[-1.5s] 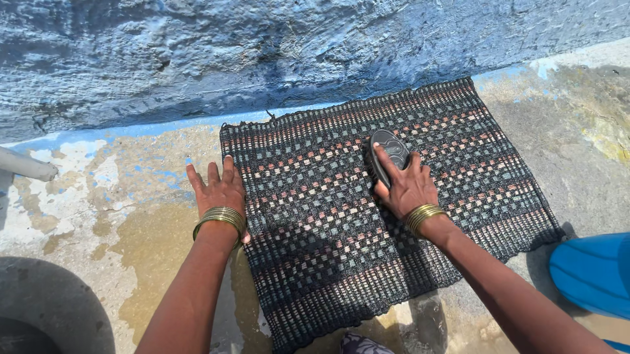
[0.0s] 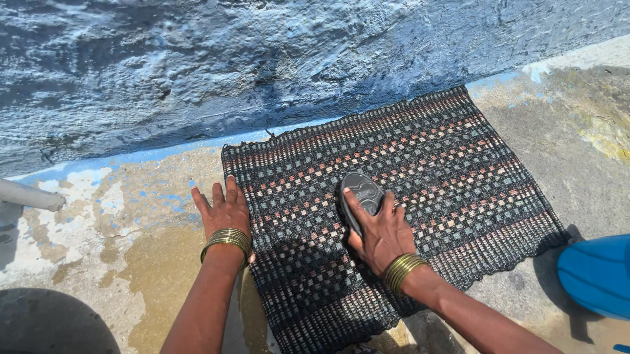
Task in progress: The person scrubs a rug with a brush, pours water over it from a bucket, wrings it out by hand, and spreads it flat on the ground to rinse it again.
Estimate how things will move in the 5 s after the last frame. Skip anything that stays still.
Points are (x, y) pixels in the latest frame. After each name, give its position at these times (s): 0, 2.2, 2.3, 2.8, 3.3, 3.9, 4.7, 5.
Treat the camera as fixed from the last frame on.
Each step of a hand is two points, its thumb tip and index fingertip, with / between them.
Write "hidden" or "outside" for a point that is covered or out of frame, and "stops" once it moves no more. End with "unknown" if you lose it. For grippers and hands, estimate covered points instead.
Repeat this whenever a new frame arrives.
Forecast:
dark oval scrub brush: (364, 205) outside outside outside (289, 267) (305, 289) (452, 203) (328, 238)
right hand: (352, 240)/(347, 197) outside outside outside (305, 291)/(276, 258) (314, 331)/(284, 304) (429, 229)/(430, 188) (335, 269)/(321, 227)

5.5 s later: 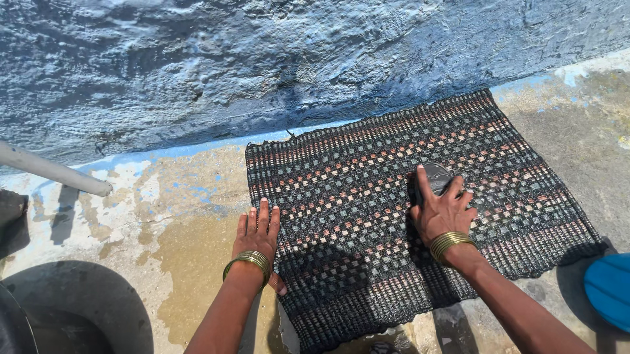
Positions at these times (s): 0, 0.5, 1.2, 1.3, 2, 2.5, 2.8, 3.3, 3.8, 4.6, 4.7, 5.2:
dark woven checkered rug: (411, 213) (411, 213) (411, 213) (407, 210) (326, 236) (330, 226) (335, 231) (351, 210) stops
dark oval scrub brush: (436, 191) (471, 174) (434, 213) (429, 213) (435, 192) (381, 218) (393, 224) (393, 224) (432, 206) hidden hidden hidden
left hand: (280, 299)/(276, 206) (283, 300)/(279, 206) (279, 193)/(254, 193) (278, 188)/(259, 191) (184, 244)/(161, 229) (308, 226)/(262, 189) (310, 229)/(260, 189) (313, 228)/(262, 189) (312, 229)/(266, 195) (460, 219)/(488, 179) (538, 243)/(610, 223) (592, 273)/outside
right hand: (418, 213)/(421, 174) (441, 193)/(443, 153) (422, 232)/(427, 185) (417, 233)/(421, 187) (421, 210)/(422, 168) (371, 225)/(381, 178) (433, 162)/(456, 137) (446, 156)/(454, 133) (435, 224)/(449, 180) (590, 271)/(605, 277) (585, 275)/(599, 275) (604, 284)/(609, 272)

